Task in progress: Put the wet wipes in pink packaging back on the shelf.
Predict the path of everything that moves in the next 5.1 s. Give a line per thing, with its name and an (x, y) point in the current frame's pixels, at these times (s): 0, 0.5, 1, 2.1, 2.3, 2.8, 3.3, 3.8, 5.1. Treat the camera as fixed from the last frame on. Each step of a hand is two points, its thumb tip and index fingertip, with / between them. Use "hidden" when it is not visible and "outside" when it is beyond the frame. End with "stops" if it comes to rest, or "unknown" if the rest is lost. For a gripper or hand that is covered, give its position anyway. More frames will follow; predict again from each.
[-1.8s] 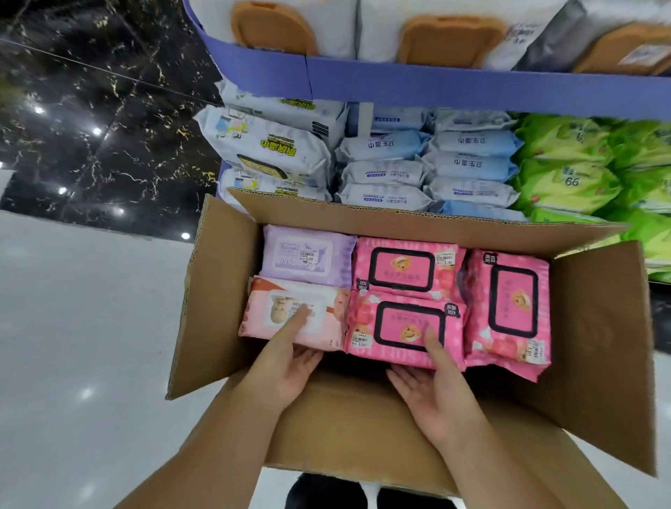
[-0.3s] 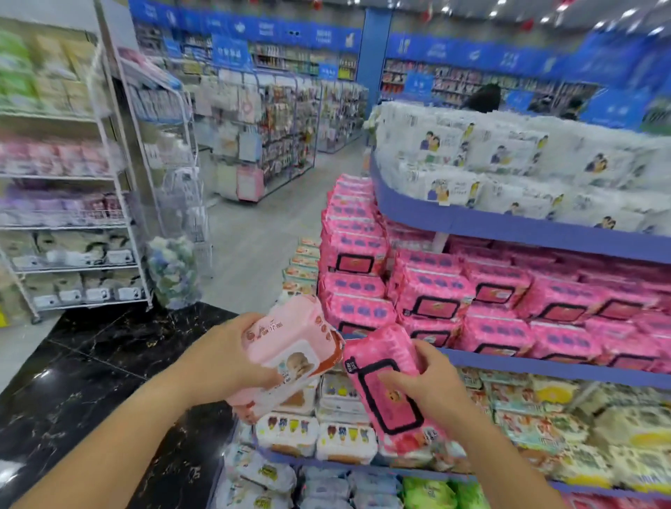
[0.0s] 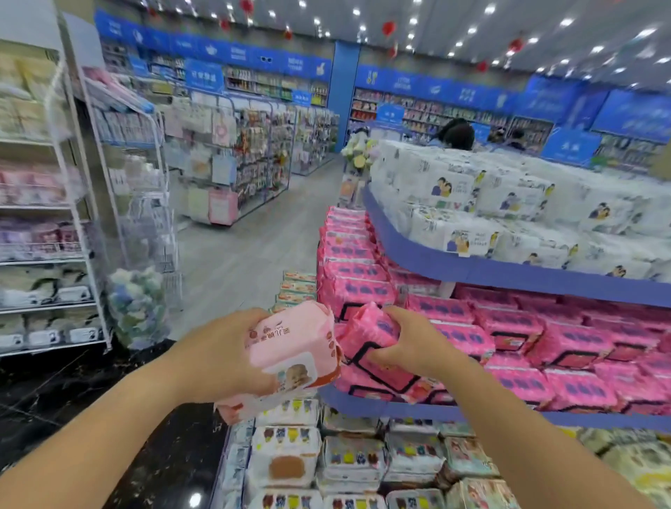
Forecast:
light pink baby wipes pack: (283, 360) (255, 353) (345, 364) outside outside outside outside outside outside
hot pink wipes pack with black-rimmed lid: (380, 352) (365, 319) (371, 315) stops
left hand: (283, 382)/(283, 321) (251, 377)/(258, 327) (347, 378)/(358, 340) outside outside outside outside outside outside
right hand: (366, 349)/(381, 299) (359, 332)/(368, 305) (383, 354)/(382, 336) unknown

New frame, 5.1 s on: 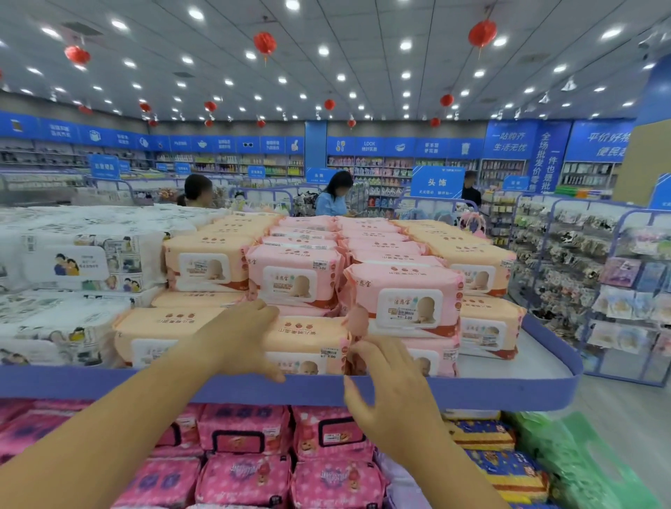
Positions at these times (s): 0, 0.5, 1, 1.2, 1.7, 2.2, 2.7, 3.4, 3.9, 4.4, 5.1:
orange baby wipes pack: (299, 346) (278, 330) (57, 413) outside hidden hidden outside outside outside stops
left hand: (286, 382)/(277, 323) (258, 339)/(269, 290) outside/(7, 331) outside unknown
right hand: (350, 376)/(350, 352) (317, 354)/(312, 334) (88, 440)/(139, 390) outside unknown

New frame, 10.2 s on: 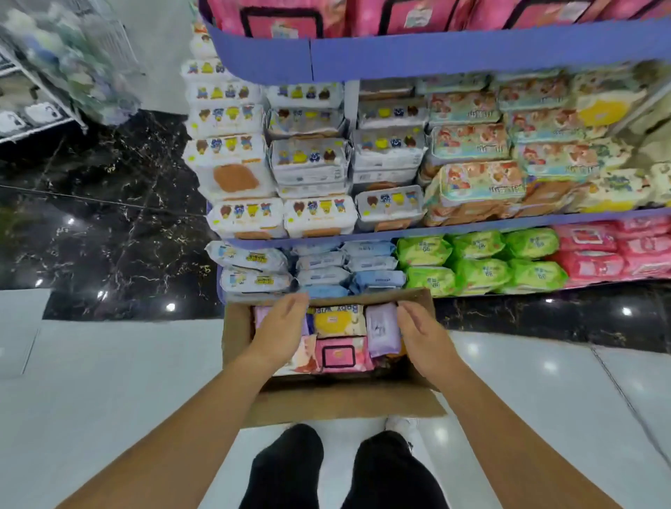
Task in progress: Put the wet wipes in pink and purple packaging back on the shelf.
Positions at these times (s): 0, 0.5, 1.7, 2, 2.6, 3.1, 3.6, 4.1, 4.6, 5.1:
hot pink wipes pack with black-rimmed lid: (343, 355) (343, 355) (355, 344) (364, 334) (435, 92) outside outside outside outside outside
purple wipes pack: (383, 330) (383, 330) (402, 333) (420, 326) (659, 156) outside outside outside outside hidden
left hand: (304, 294)/(311, 293) (334, 343)/(341, 350) (361, 333)/(359, 336) (378, 333)/(364, 326) (489, 82)/(444, 64) outside outside outside unknown
right hand: (397, 306)/(392, 305) (384, 345)/(381, 344) (403, 344)/(412, 345) (418, 340)/(433, 337) (643, 216)/(620, 211) outside outside outside outside unknown

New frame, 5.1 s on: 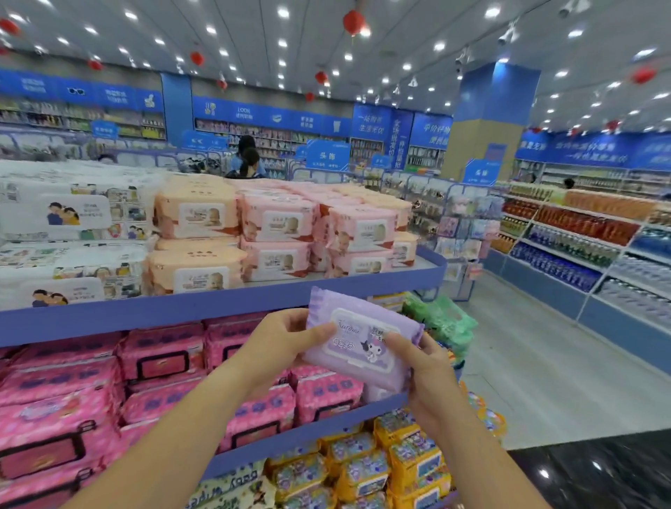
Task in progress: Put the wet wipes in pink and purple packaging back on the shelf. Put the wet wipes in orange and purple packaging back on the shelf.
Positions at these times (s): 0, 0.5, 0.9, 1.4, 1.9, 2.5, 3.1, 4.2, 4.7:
purple wipes pack: (362, 339) (400, 375) (372, 333) (357, 330) stops
left hand: (336, 330)/(338, 327) (385, 370)/(381, 369) (363, 336)/(355, 329) (353, 335)/(350, 336) (354, 350)/(333, 353) outside unknown
right hand: (384, 341)/(386, 326) (420, 363)/(421, 354) (389, 321)/(387, 312) (373, 324)/(374, 324) (383, 338)/(377, 336) outside unknown

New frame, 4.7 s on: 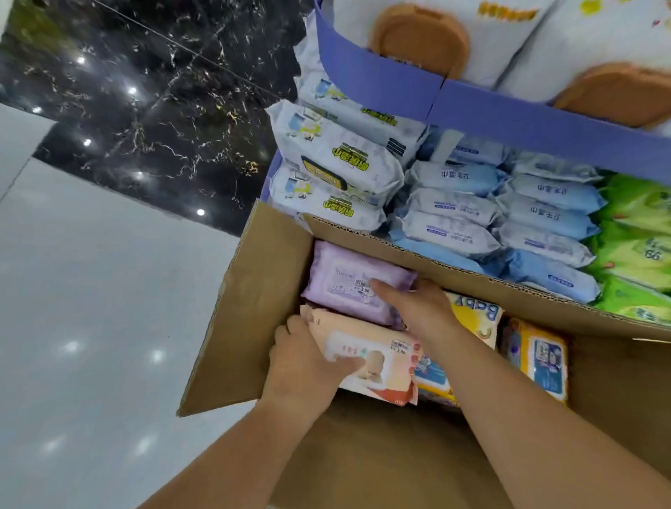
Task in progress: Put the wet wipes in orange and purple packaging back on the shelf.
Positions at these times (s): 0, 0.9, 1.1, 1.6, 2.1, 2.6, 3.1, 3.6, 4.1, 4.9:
orange baby wipes pack: (362, 357) (360, 405) (436, 475) hidden hidden hidden hidden hidden hidden hidden
purple wipes pack: (356, 283) (472, 340) outside hidden hidden hidden hidden hidden hidden hidden
left hand: (367, 362)/(312, 328) (362, 415)/(331, 382) (450, 486)/(366, 371) unknown
right hand: (365, 278)/(387, 282) (513, 361)/(496, 328) outside unknown

